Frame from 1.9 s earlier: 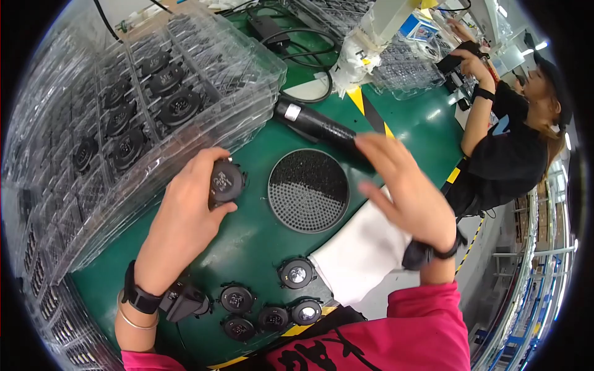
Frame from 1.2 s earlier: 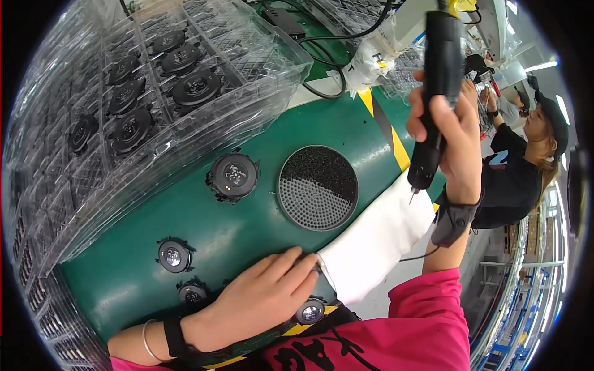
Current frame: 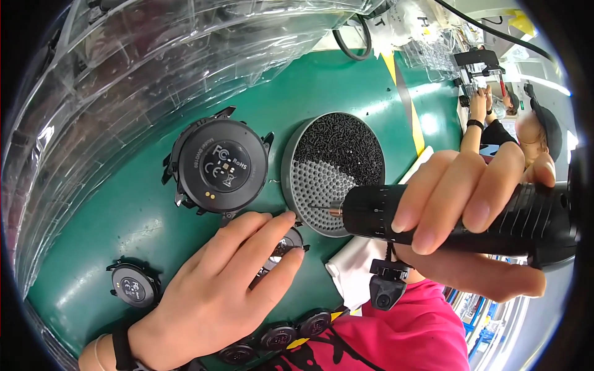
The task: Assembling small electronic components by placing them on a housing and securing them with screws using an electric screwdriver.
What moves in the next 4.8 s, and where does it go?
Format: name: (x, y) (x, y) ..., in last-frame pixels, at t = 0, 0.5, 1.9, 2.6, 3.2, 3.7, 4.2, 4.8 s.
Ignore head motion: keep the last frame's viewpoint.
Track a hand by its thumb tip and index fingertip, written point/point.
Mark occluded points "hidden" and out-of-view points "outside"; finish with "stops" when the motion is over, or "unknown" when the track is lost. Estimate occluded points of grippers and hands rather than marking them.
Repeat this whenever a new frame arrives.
black electric screwdriver: (459, 218) (453, 226) (430, 263) (427, 264) (431, 278) (420, 276) (431, 269) (435, 282)
left hand: (258, 277)/(294, 254) (263, 273)/(292, 249) (269, 276)/(299, 248) (272, 277)/(286, 256) (272, 288)/(276, 257) (271, 286)/(272, 256) (276, 282)/(271, 270) (274, 285)/(270, 278)
right hand: (523, 311)/(544, 139) (503, 335)/(551, 165) (504, 334)/(542, 185) (499, 353)/(537, 203) (514, 346)/(538, 197) (509, 342)/(531, 194) (531, 313)/(535, 182) (522, 331)/(541, 213)

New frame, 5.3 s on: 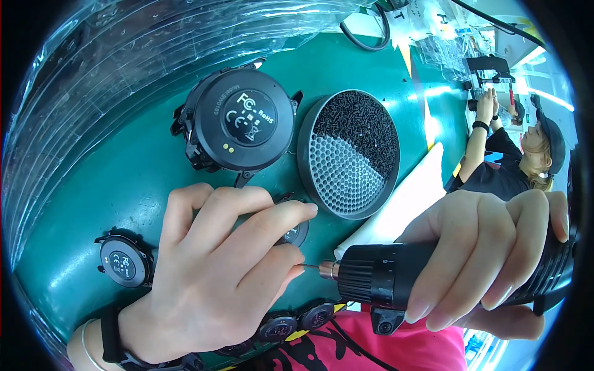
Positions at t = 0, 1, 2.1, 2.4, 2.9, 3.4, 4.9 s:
black electric screwdriver: (459, 274) (450, 265) (464, 206) (459, 209) (467, 231) (465, 258) (452, 253)
round black smartwatch case: (284, 224) (287, 227) (282, 228) (286, 228) (293, 227) (300, 222) (294, 233)
left hand: (279, 273)/(278, 262) (269, 258)/(284, 244) (263, 263)/(297, 229) (264, 258)/(301, 233) (273, 259)/(307, 233) (285, 261)/(298, 247) (277, 268)/(291, 247)
right hand: (526, 333)/(554, 206) outside/(559, 239) (499, 315)/(473, 180) (459, 233)/(431, 229) (536, 253)/(513, 176) (526, 310)/(540, 215) (476, 272)/(438, 280)

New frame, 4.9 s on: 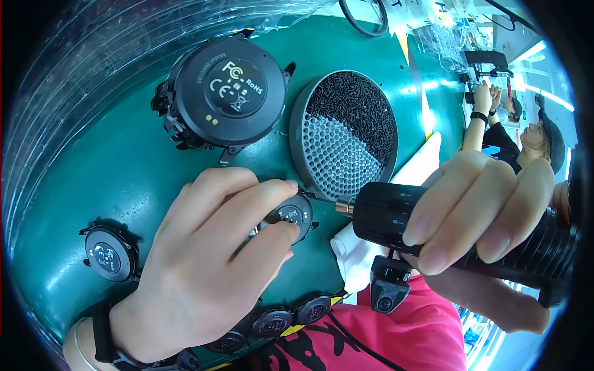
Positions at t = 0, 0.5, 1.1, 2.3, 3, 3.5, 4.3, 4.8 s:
black electric screwdriver: (464, 232) (447, 284) (485, 183) (471, 250) (467, 259) (474, 255) (467, 275) (535, 192)
round black smartwatch case: (287, 217) (287, 240) (276, 216) (280, 208) (282, 210) (285, 210) (284, 208) (264, 157)
left hand: (269, 257)/(283, 232) (272, 271)/(290, 252) (263, 258)/(297, 222) (266, 248)/(294, 213) (282, 257)/(290, 242) (276, 255)/(293, 224) (275, 247)/(288, 216) (267, 248)/(301, 230)
right hand: (491, 253)/(450, 263) (526, 278)/(487, 231) unknown

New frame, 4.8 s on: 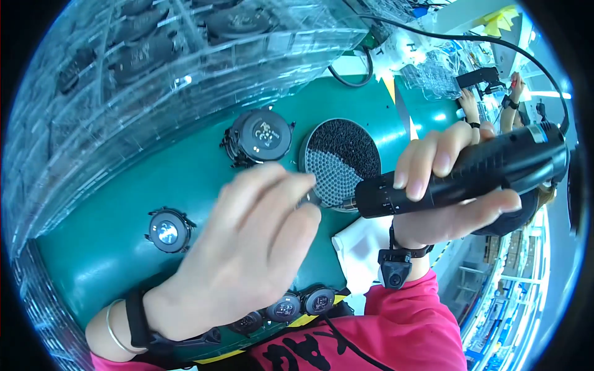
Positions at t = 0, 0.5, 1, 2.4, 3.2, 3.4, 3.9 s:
black electric screwdriver: (464, 174) (478, 157) (465, 167) (401, 215) (409, 219) (412, 222) (421, 183)
round black smartwatch case: (275, 171) (246, 118) stops
round black smartwatch case: (318, 301) (318, 301) (304, 258) (308, 224) (305, 222) (305, 224) (297, 227)
round black smartwatch case: hidden (261, 280) (226, 258) (212, 240) stops
left hand: (282, 233)/(299, 211) (267, 214)/(283, 188) (297, 283)/(315, 260) (289, 246)/(308, 223) (288, 248)/(309, 229) (289, 250)/(308, 231) (287, 262)/(315, 228)
right hand: (520, 224)/(486, 115) (511, 200)/(475, 86) (484, 250)/(463, 109) (423, 267)/(400, 206) (402, 249)/(382, 209) (460, 270)/(434, 165) (492, 274)/(470, 108)

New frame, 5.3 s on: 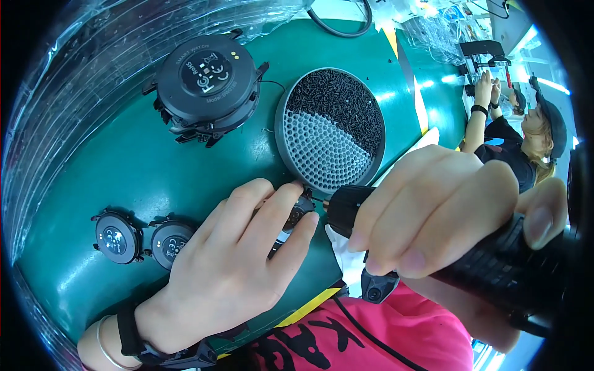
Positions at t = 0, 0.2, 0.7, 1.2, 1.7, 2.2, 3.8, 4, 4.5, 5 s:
black electric screwdriver: (455, 241) (462, 249) (475, 176) hidden hidden hidden (465, 195) (464, 199) (467, 215) (465, 197)
round black smartwatch case: (292, 219) (291, 220) (288, 229) (285, 222) (288, 221) (286, 222) (275, 218) stops
left hand: (275, 251)/(296, 225) (275, 254)/(297, 227) (268, 260)/(291, 226) (266, 254)/(291, 226) (268, 254)/(293, 225) (268, 255)/(291, 228) (260, 256)/(282, 214) (260, 255)/(280, 213) (265, 255)/(281, 213) (266, 255)/(280, 212)
right hand: (501, 317)/(541, 164) (509, 321)/(553, 163) (537, 308)/(543, 86) unknown

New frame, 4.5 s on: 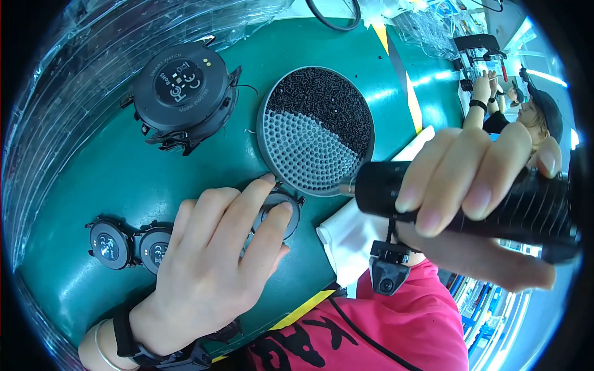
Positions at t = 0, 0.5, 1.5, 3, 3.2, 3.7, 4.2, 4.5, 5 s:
black electric screwdriver: (464, 199) (461, 181) (454, 227) (468, 172) (470, 171) (472, 170) (501, 174) (500, 168) (490, 196)
round black smartwatch case: (276, 215) (276, 216) (278, 215) (267, 219) (265, 219) (259, 224) (174, 97) (170, 100) (170, 100)
round black smartwatch case: hidden hidden hidden hidden hidden hidden (227, 278) (226, 271) (273, 230)
left hand: (265, 254)/(279, 211) (266, 254)/(278, 210) (267, 253)/(280, 211) (252, 250)/(274, 215) (254, 252)/(278, 215) (249, 246)/(275, 222) (163, 160)/(167, 63) (212, 296)/(208, 247) (256, 263)/(274, 227)
right hand: (528, 316)/(547, 101) (526, 317)/(547, 97) (497, 365)/(559, 170) (531, 310)/(544, 80) (536, 309)/(539, 74) (524, 314)/(529, 72) (540, 295)/(530, 84) (534, 306)/(523, 81) (538, 312)/(551, 124)

